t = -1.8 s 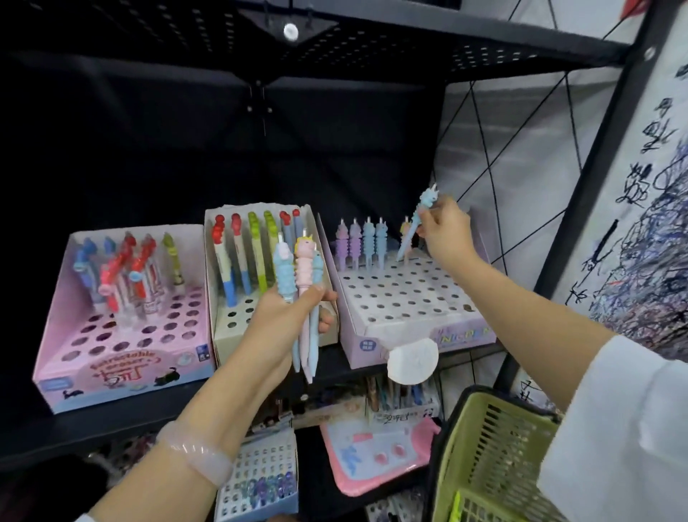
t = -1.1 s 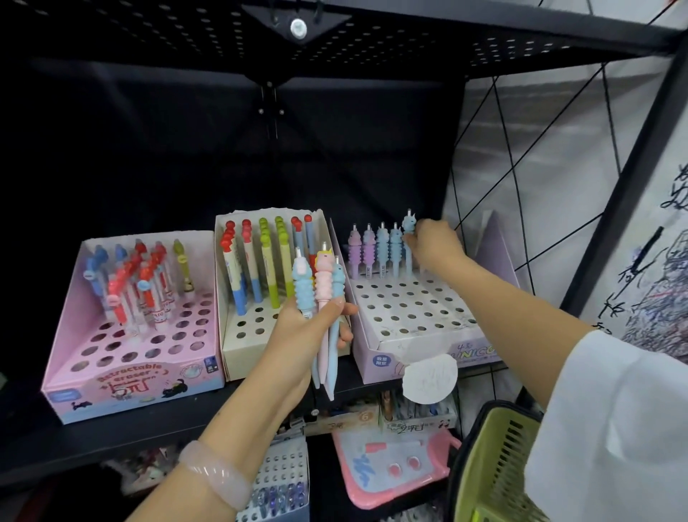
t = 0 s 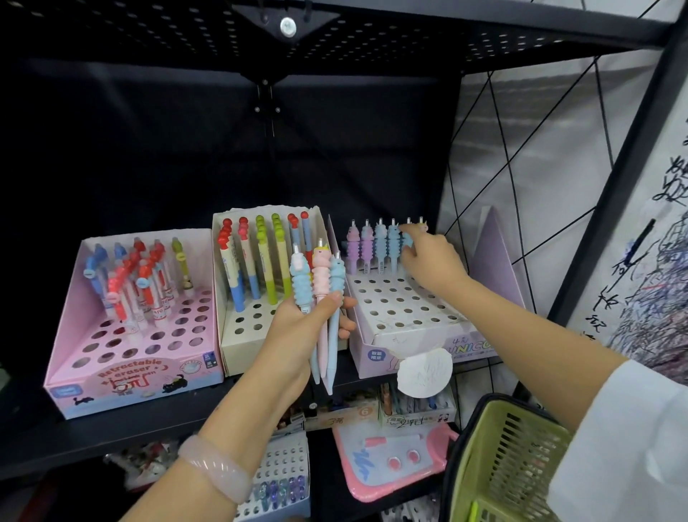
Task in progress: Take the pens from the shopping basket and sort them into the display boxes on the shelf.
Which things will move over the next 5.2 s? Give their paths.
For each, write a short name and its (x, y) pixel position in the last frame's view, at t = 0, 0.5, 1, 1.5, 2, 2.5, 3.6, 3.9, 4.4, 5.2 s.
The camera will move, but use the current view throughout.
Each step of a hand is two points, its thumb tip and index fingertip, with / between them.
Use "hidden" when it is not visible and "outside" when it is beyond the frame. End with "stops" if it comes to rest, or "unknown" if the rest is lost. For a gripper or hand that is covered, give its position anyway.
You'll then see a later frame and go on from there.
small bunch of pastel unicorn pens: (319, 303) (323, 304) (317, 310) (311, 306) (325, 293) (337, 288) hidden hidden hidden hidden
blue unicorn pen: (335, 312) (373, 253) (394, 243) (389, 249) (384, 253) stops
pink unicorn pen: (321, 301) (333, 306) (328, 311) (323, 302) (408, 227) (439, 234) (434, 245) stops
pink unicorn pen with yellow mane: hidden hidden hidden hidden (334, 283) (346, 283) (433, 223) (452, 226) (448, 242) hidden
blue unicorn pen: (305, 302) (317, 304) (310, 312) (302, 309) (322, 295) (331, 291) (339, 295) (343, 289) (348, 292) (401, 235)
left hand: (337, 290)/(344, 288) (345, 284)/(350, 288) (331, 295)/(334, 301) (325, 292)/(331, 292) (344, 269)/(349, 273) (351, 265)/(358, 267) (360, 272)/(360, 278) (348, 268)/(359, 266) (349, 272)/(359, 266) (340, 264)/(342, 248)
right hand: (406, 243)/(400, 223) (383, 223)/(371, 235) (392, 226)/(395, 229) (364, 236)/(368, 244) (424, 197)/(410, 216) (440, 218)/(445, 223) (450, 194)/(443, 202) (455, 205)/(458, 206) (448, 237)/(451, 245) (414, 201)/(405, 207)

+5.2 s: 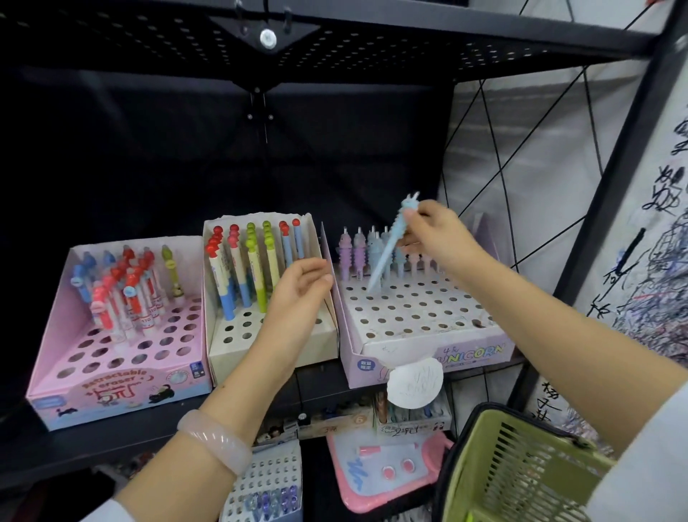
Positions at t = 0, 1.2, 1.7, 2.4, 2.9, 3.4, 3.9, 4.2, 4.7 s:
blue unicorn pen: (392, 242) (392, 260) stops
large bunch of pastel pens: hidden hidden hidden outside outside outside (507, 521) (529, 521) (527, 509)
blue unicorn pen: hidden hidden hidden hidden (588, 512) (605, 494) (670, 477) (597, 516) outside
purple unicorn pen: hidden hidden hidden hidden hidden hidden (514, 508) (531, 504) (506, 466)
blue unicorn pen: hidden hidden hidden hidden hidden hidden (503, 482) (511, 483) (485, 455)
left hand: (329, 272)/(332, 256) (413, 321)/(421, 298) outside/(542, 514) outside outside/(536, 512) outside/(549, 516) outside/(520, 508) (543, 513)/(543, 497) (550, 489)/(550, 474)
right hand: (405, 208)/(396, 214) (448, 300)/(436, 303) outside outside (532, 496)/(533, 491) (544, 451)/(543, 455) (604, 440)/(603, 444) (548, 473)/(521, 458) (547, 455)/(496, 466)

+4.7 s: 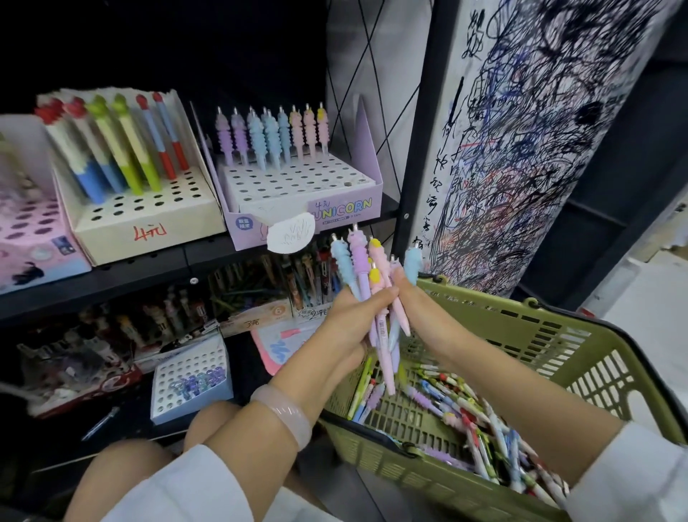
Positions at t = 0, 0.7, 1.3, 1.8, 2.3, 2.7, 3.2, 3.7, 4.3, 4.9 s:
large bunch of pastel pens: (376, 305) (229, 218) (163, 182) (174, 185) (177, 191) (182, 190) (159, 189) (157, 196) (150, 184) (205, 165)
blue unicorn pen: (410, 282) (281, 182) (294, 115) (290, 137) (282, 134) stops
purple unicorn pen: hidden (252, 220) (183, 185) (195, 185) (198, 191) (201, 180) (217, 146) (229, 125) (225, 146) hidden
pink unicorn pen: (388, 285) (231, 192) (153, 145) (166, 151) (167, 155) (171, 151) (152, 150) (156, 164) (154, 162) (258, 119)
pink unicorn pen with yellow mane: (382, 328) (236, 248) (162, 199) (177, 205) (178, 210) (184, 204) (168, 204) (161, 208) (152, 204) (213, 183)
green and cream pen: (351, 337) (264, 274) (198, 232) (209, 235) (211, 240) (210, 229) (193, 227) (186, 236) (170, 234) (228, 212)
purple unicorn pen: (364, 282) (211, 190) (138, 157) (152, 166) (153, 172) (160, 169) (139, 168) (142, 176) (143, 161) (197, 139)
blue unicorn pen: (349, 278) (191, 188) (117, 153) (132, 162) (131, 168) (137, 163) (118, 165) (120, 170) (122, 160) (175, 133)
left hand: (394, 289)/(394, 280) (243, 202)/(251, 201) (172, 163)/(175, 159) (190, 171)/(190, 159) (190, 176)/(194, 166) (194, 172)/(194, 162) (184, 173)/(183, 163) (181, 175)/(176, 171) (180, 182)/(178, 171) (229, 140)/(231, 147)
right hand: (388, 262)/(355, 280) (288, 144)/(280, 155) (295, 90)/(303, 94) (287, 124)/(296, 125) (281, 117)/(281, 116) (191, 153)/(191, 167) (207, 106)/(206, 109) (225, 103)/(233, 102) (223, 146)/(230, 146) (267, 94)/(259, 99)

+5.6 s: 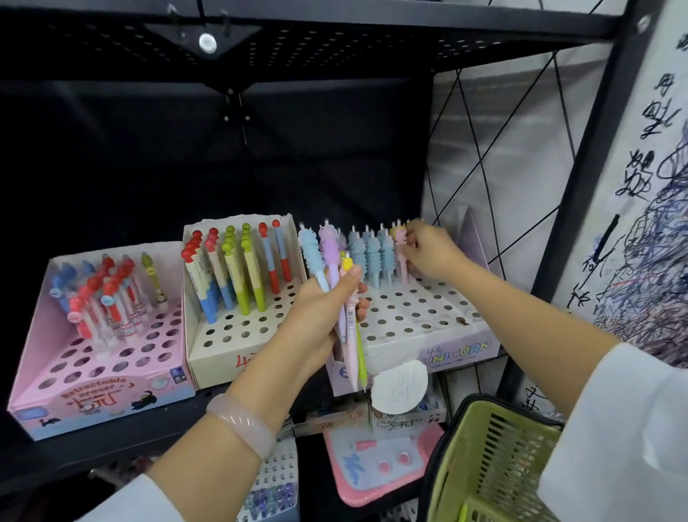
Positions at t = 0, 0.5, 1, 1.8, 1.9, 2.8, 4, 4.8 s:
large bunch of pastel pens: (339, 296) (323, 297) (311, 306) (327, 292) (328, 291) (286, 302) (168, 330) (290, 276)
pink unicorn pen with yellow mane: (350, 320) (335, 321) (325, 323) (425, 236) (421, 243) (417, 251) stops
green and cream pen: (359, 344) (345, 340) (336, 350) (341, 316) (342, 313) (322, 293) (220, 294) (226, 281)
pink unicorn pen: hidden hidden hidden hidden hidden (302, 348) (177, 360) (401, 236)
purple unicorn pen: (334, 274) (312, 271) (297, 279) (324, 268) (324, 268) (283, 279) (160, 302) (295, 258)
blue unicorn pen: (317, 266) (295, 267) (280, 273) (308, 263) (307, 263) (264, 272) (143, 303) (283, 264)
left hand: (358, 266)/(360, 274) (330, 254)/(343, 271) (309, 262)/(326, 269) (341, 273)/(343, 274) (344, 272)/(346, 274) (304, 277)/(305, 276) (176, 293)/(196, 294) (297, 262)/(309, 274)
right hand: (400, 239)/(404, 232) (344, 252)/(340, 259) (316, 280)/(315, 291) (425, 210)/(428, 208) (420, 221)/(422, 217) (325, 245)/(319, 258) (211, 284)/(217, 296) (415, 200)/(417, 206)

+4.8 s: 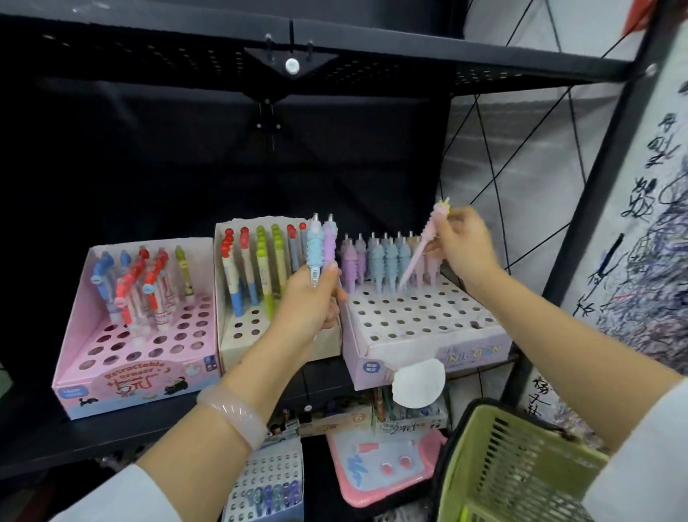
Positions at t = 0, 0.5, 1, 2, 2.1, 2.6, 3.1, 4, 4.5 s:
large bunch of pastel pens: (321, 274) (356, 274) (358, 280) hidden hidden hidden hidden hidden hidden
pink unicorn pen: (424, 243) (447, 253) (446, 255) stops
purple unicorn pen: (328, 258) (365, 261) (365, 265) (371, 257) (371, 257) (364, 266) stops
blue unicorn pen: (315, 264) (351, 268) (351, 271) (293, 288) (296, 289) (303, 281) (376, 250) (383, 274) (383, 274)
left hand: (328, 262)/(339, 273) (363, 266)/(372, 272) (366, 271)/(375, 274) (289, 284)/(310, 286) (292, 287)/(309, 285) (298, 279)/(313, 279) (337, 272)/(344, 252) (353, 291)/(360, 270) (502, 432)/(520, 427)
right hand: (436, 211)/(437, 217) (449, 238)/(453, 237) (403, 238)/(397, 245) (372, 235)/(381, 240) (372, 236)/(379, 229) (365, 258)/(371, 229) (390, 221)/(382, 231) (389, 277)/(392, 270) (515, 452)/(505, 456)

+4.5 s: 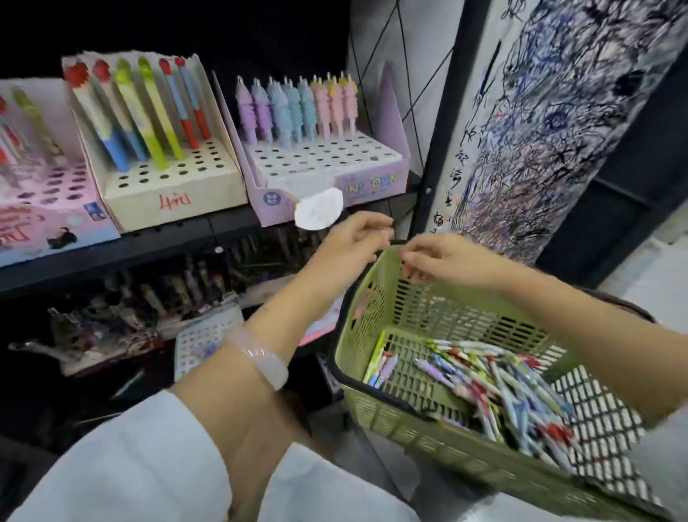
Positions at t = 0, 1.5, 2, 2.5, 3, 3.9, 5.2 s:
bunch of purple, blue and red pens: hidden (436, 321) (420, 305) (405, 282) (313, 182) (52, 149) outside
white pen with green top: hidden hidden hidden (437, 239) (381, 140) (167, 101) (44, 98)
left hand: (384, 230)/(397, 222) (445, 318)/(432, 298) (441, 308)/(438, 299) (425, 266)/(425, 259) (334, 164)/(329, 163) (71, 118)/(65, 117) outside
right hand: (402, 255)/(396, 262) (424, 288)/(427, 286) (409, 257)/(403, 254) (430, 216)/(407, 223) (373, 114)/(371, 122) (156, 75)/(158, 67) (45, 79)/(46, 65)

